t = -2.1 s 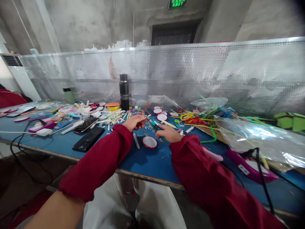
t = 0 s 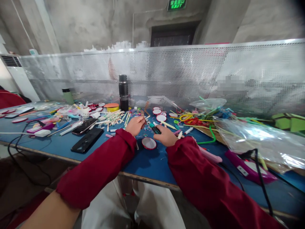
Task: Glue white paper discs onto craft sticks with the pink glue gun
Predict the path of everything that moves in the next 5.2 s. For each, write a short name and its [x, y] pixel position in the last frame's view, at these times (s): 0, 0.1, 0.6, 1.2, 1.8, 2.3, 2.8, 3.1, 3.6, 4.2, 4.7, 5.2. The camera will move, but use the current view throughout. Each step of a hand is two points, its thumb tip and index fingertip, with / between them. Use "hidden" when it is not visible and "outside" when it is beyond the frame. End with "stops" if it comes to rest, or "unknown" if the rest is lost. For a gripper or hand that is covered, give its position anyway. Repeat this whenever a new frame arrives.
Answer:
small craft stick: [147, 118] [147, 118] [147, 117] [146, 121] [145, 123] [144, 120] [145, 125] [145, 123] [147, 118] [147, 122] [145, 126] [144, 125]
left hand: [145, 121]/[145, 125] [145, 120]/[145, 125] [146, 118]/[145, 124] [146, 121]/[145, 127] [146, 119]/[142, 128] [145, 119]/[146, 123] [146, 121]/[148, 125] [146, 121]/[147, 125] [147, 119]/[149, 119] [147, 123]/[149, 122] [147, 123]/[148, 126] [149, 122]/[147, 126]

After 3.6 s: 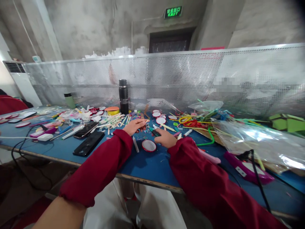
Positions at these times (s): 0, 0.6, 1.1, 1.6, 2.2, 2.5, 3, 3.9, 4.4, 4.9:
green-handled cutting pliers: [155, 132] [155, 134] [152, 134] [152, 134] [151, 132] [151, 133] [156, 132] [172, 124] hidden hidden
small craft stick: [147, 121] [147, 125] [145, 128] [144, 128] [145, 126] [145, 125] [143, 123] [141, 120] [127, 114] [132, 114]
left hand: [147, 122]/[149, 121] [147, 126]/[149, 124] [147, 125]/[147, 128] [148, 125]/[147, 129] [147, 122]/[148, 126] [146, 121]/[147, 126] [141, 123]/[141, 126] [141, 119]/[139, 120] [126, 109]/[125, 111] [130, 110]/[129, 112]
right hand: [155, 139]/[153, 136] [157, 142]/[153, 139] [153, 142]/[154, 135] [152, 141]/[154, 136] [153, 140]/[155, 133] [155, 140]/[155, 132] [159, 138]/[161, 130] [167, 125]/[177, 118] unknown

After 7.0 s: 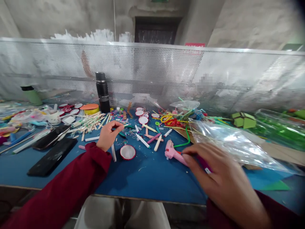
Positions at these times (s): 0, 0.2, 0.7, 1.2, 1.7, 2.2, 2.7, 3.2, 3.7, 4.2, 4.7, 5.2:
pink glue gun: [173, 153] [172, 153] [183, 132] [149, 131] [147, 133] [150, 132] [147, 133] [148, 133] [147, 131] [145, 133] stops
small craft stick: [125, 125] [126, 127] [127, 127] [124, 123] [125, 123] [133, 132] [130, 126] [129, 126] [124, 122] [128, 126] [128, 126] [121, 121]
left hand: [124, 126]/[123, 127] [125, 127]/[124, 128] [126, 127]/[126, 128] [122, 124]/[122, 124] [123, 124]/[123, 124] [131, 132]/[131, 132] [129, 128]/[129, 127] [128, 127]/[127, 128] [123, 123]/[122, 123] [126, 125]/[124, 125] [127, 127]/[125, 127] [119, 122]/[118, 123]
right hand: [185, 162]/[182, 155] [182, 159]/[179, 152] [176, 142]/[175, 140] [144, 136]/[142, 136] [143, 138]/[140, 138] [148, 135]/[144, 135] [144, 138]/[140, 137] [144, 137]/[140, 137] [145, 136]/[141, 135] [142, 137]/[139, 136] [143, 136]/[140, 135] [140, 136]/[138, 136]

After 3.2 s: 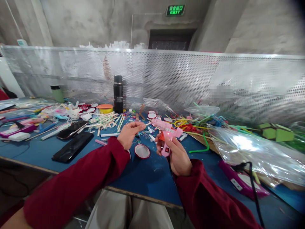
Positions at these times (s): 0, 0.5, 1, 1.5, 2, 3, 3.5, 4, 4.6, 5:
pink glue gun: [168, 132] [166, 131] [165, 132] [166, 131] [163, 131] [165, 132] [164, 132] [162, 132] [171, 126] [171, 127]
small craft stick: [147, 125] [142, 120] [146, 124] [145, 125] [138, 119] [145, 123] [145, 123] [140, 121] [142, 121] [144, 120]
left hand: [147, 126]/[145, 126] [141, 121]/[139, 122] [144, 123]/[141, 124] [145, 125]/[142, 126] [136, 120]/[136, 122] [143, 124]/[142, 125] [143, 124]/[142, 124] [137, 121]/[136, 123] [140, 120]/[138, 122] [142, 120]/[142, 121]
right hand: [165, 136]/[159, 136] [165, 135]/[160, 135] [162, 135]/[158, 135] [162, 134]/[159, 135] [160, 135]/[156, 136] [163, 135]/[157, 136] [162, 135]/[157, 136] [160, 135]/[155, 137] [168, 126]/[167, 130] [165, 129]/[162, 135]

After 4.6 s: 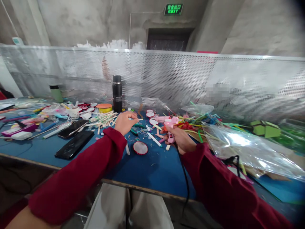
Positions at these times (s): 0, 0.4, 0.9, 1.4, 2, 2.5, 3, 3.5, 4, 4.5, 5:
pink glue gun: [168, 124] [167, 124] [162, 130] stops
right hand: [164, 124]/[164, 128] [162, 127]/[159, 132] [160, 132]/[155, 136] [162, 134]/[155, 133] [162, 133]/[155, 134] [162, 133]/[155, 134] [162, 133]/[156, 134] stops

